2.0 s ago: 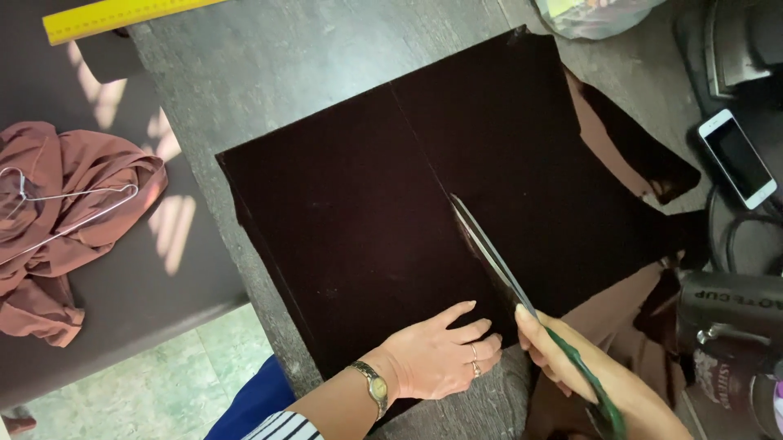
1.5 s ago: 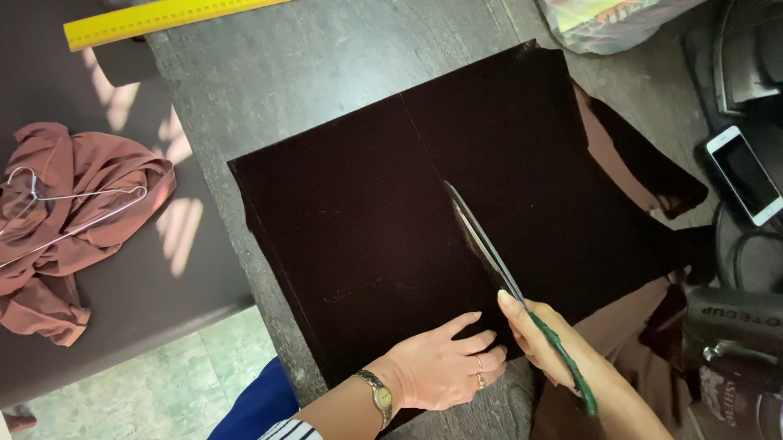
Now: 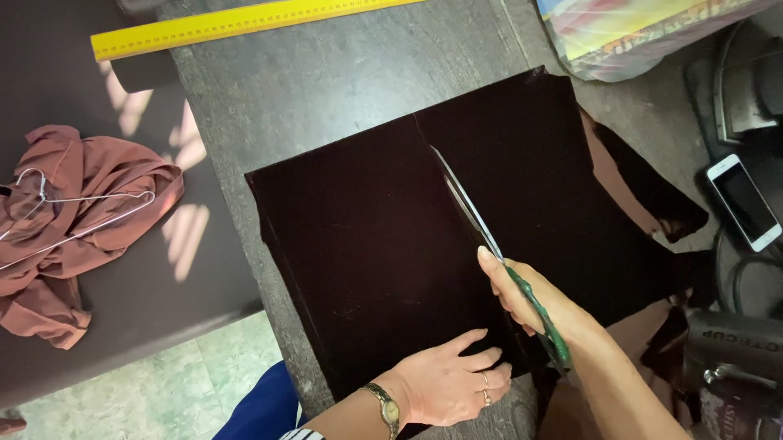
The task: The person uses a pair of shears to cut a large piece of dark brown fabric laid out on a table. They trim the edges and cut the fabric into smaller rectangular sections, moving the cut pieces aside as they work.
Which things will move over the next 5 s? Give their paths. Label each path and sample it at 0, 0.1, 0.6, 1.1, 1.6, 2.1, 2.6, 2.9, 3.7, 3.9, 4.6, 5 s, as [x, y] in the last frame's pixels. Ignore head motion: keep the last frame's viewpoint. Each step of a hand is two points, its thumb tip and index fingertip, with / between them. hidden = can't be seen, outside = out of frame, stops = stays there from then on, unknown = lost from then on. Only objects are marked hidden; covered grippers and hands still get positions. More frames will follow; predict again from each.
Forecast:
green-handled shears: [502, 260] [501, 261] [491, 238] [489, 238] [476, 211] [476, 213] [557, 401] [553, 437] outside outside [648, 337] [653, 416]
irregular dark brown fabric remnant: [575, 238] [575, 238] [575, 238] [575, 238] [575, 238] [575, 238] [575, 238] [575, 238] [556, 248] [568, 255] [612, 250] [626, 208]
left hand: [488, 401]/[504, 382] [487, 403]/[505, 382] [485, 406]/[502, 384] [484, 406]/[498, 384] [488, 397]/[506, 381] [487, 400]/[506, 381] [477, 407]/[506, 382] [501, 389]/[526, 369] [488, 133]/[483, 111] [519, 141]/[515, 121] [583, 314]/[622, 304] [630, 134]/[634, 104]
right hand: [479, 249]/[496, 292] [476, 249]/[501, 291] [470, 228]/[491, 273] [464, 225]/[500, 268] [454, 196]/[478, 245] [450, 201]/[488, 240] [527, 417]/[524, 416] outside outside outside [605, 339]/[632, 339] [614, 407]/[621, 435]

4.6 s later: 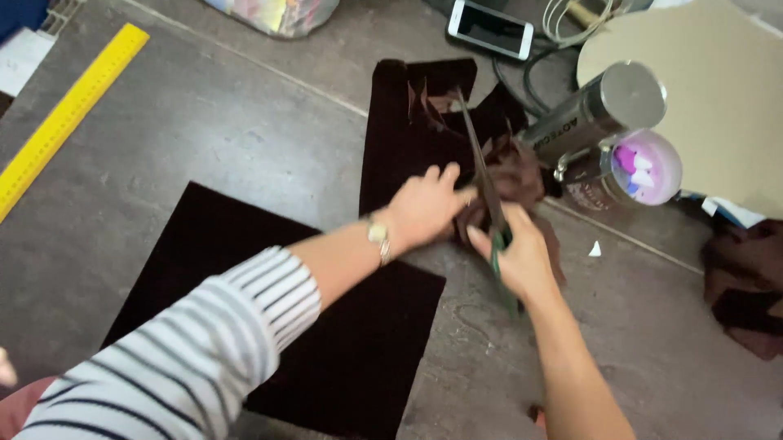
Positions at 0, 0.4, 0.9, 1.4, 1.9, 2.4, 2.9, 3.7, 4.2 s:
green-handled shears: [492, 208] [530, 261] [524, 390] [515, 368] [508, 360] [505, 361] [505, 360] [509, 365] [518, 417]
irregular dark brown fabric remnant: [447, 149] [425, 114] [436, 137] stops
left hand: [451, 223]/[468, 193] [369, 68]/[350, 45] [292, 352]/[289, 339] [380, 356]/[366, 321] [424, 309]/[408, 270] [421, 311]/[415, 281] [431, 314]/[422, 279] [414, 346]/[407, 313] outside
right hand: [466, 236]/[487, 215] [505, 277]/[525, 290] [522, 438]/[523, 413] [507, 382]/[512, 396] [502, 378]/[506, 396] [500, 381]/[504, 401] [500, 382]/[503, 399] [500, 382]/[513, 395] [532, 428]/[537, 398]

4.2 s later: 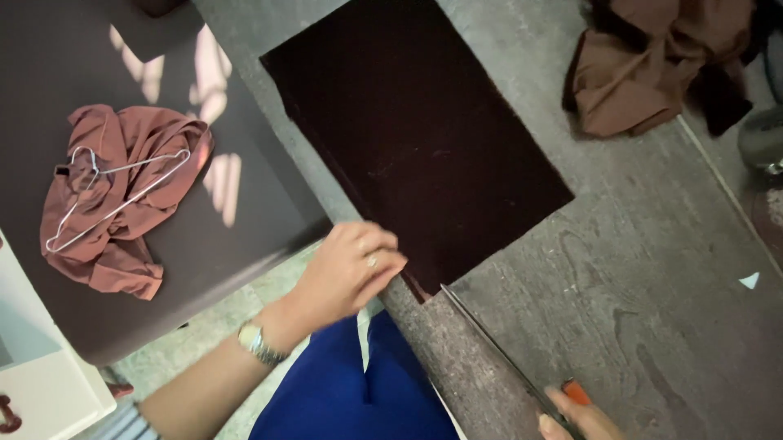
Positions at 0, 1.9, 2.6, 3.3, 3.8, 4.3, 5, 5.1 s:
green-handled shears: [529, 385] [516, 391] [511, 383] [530, 395] [515, 391] [527, 398] [516, 388] [517, 389]
rectangular dark brown fabric piece: [416, 132] [416, 132] [416, 132] [416, 132] [416, 132] [416, 132] [420, 153] [419, 153]
left hand: [402, 266]/[401, 263] [421, 286]/[428, 267] [419, 284]/[417, 272] [427, 285]/[415, 273] [432, 294]/[416, 273] [431, 295]/[418, 270] [429, 281]/[417, 274] [429, 276]/[420, 273]
right hand: [542, 398]/[555, 386] [544, 432]/[519, 420] [526, 411]/[515, 430] [555, 422]/outside [534, 420]/outside [550, 425]/outside [531, 413]/[520, 410] [530, 415]/[529, 397]

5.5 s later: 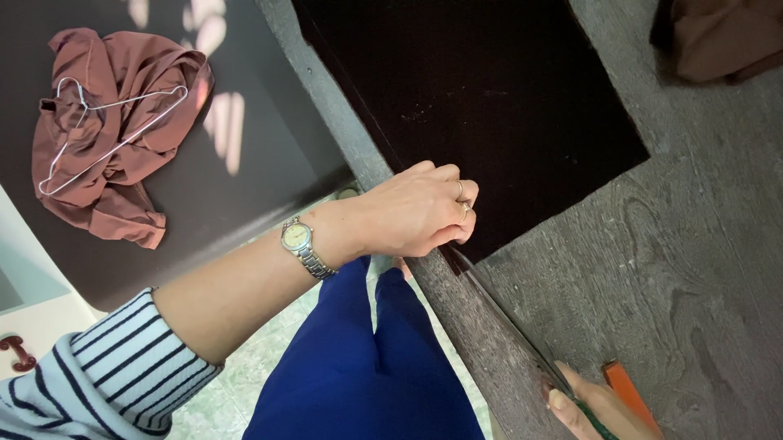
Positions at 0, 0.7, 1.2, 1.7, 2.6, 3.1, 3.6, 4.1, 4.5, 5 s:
green-handled shears: [541, 358] [539, 361] [537, 356] [534, 352] [525, 341] [523, 337] [531, 340] [517, 320] [523, 322] [503, 300]
left hand: [463, 230]/[444, 244] [463, 228]/[450, 244] [437, 212]/[464, 230] [428, 214]/[465, 228] [405, 196]/[431, 183] [405, 280]/[423, 191] [403, 214]/[424, 192] [410, 242]/[422, 189] [391, 200]/[418, 171] [380, 185]/[405, 158]
right hand: [552, 390]/[557, 360] [546, 379]/[557, 411] [546, 369]/[558, 401] [529, 376]/[549, 405] [521, 360]/[538, 393] [521, 357]/[542, 393] [530, 360]/[544, 387] [511, 337]/[533, 369] [521, 340]/[534, 376] [498, 315]/[520, 361]

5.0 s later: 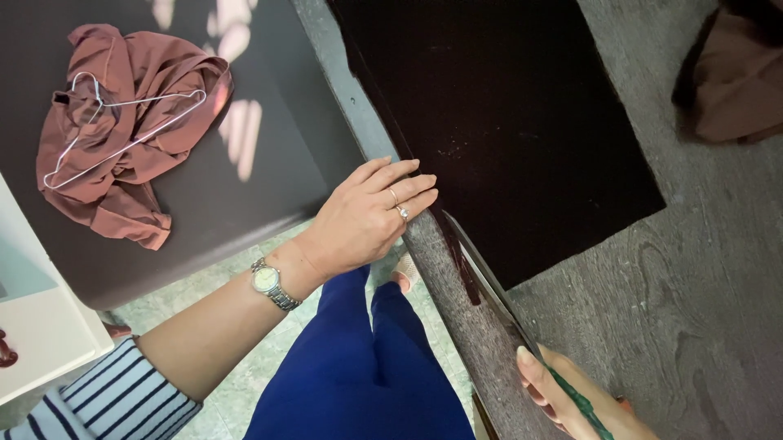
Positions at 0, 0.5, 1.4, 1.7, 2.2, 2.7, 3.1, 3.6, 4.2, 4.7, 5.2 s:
green-handled shears: [522, 336] [518, 329] [507, 310] [509, 309] [501, 290] [495, 283] [491, 270] [489, 267] [482, 247] [479, 243] [471, 225]
left hand: [409, 216]/[436, 192] [408, 214]/[436, 193] [385, 195]/[425, 170] [391, 185]/[424, 163] [380, 165]/[407, 139] [380, 165]/[406, 139] [362, 153]/[397, 122] [362, 152]/[394, 130] [351, 118]/[377, 85] [348, 114]/[376, 84] [333, 112]/[364, 77]
right hand: [517, 351]/[537, 397] [513, 344]/[538, 387] [501, 324]/[528, 365] [499, 326]/[533, 367] [492, 304]/[518, 344] [486, 300]/[528, 343] [482, 281]/[511, 327] [475, 278]/[509, 306] [474, 258]/[495, 307] [482, 278]/[490, 292] [459, 234]/[485, 279]

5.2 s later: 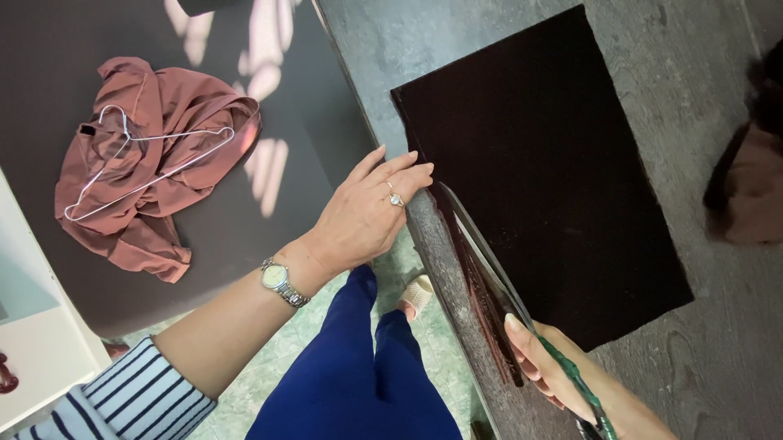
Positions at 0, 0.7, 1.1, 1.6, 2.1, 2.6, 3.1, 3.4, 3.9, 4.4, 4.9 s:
green-handled shears: [515, 309] [508, 293] [509, 294] [508, 282] [500, 270] [505, 274] [492, 253] [490, 252] [492, 255] [482, 236] [484, 237]
left hand: [394, 203]/[429, 178] [390, 192]/[422, 163] [388, 189]/[419, 165] [392, 141]/[417, 117] [389, 143]/[414, 120] [388, 142]/[415, 119] [373, 134]/[406, 100] [369, 136]/[405, 105] [417, 89]/[404, 75] [415, 98]/[402, 80] [414, 99]/[400, 78]
right hand: [505, 319]/[528, 363] [499, 301]/[522, 347] [491, 304]/[529, 339] [498, 291]/[522, 339] [490, 278]/[518, 325] [499, 283]/[527, 335] [479, 259]/[513, 308] [474, 259]/[515, 310] [484, 264]/[504, 316] [470, 244]/[502, 294] [474, 246]/[490, 294]

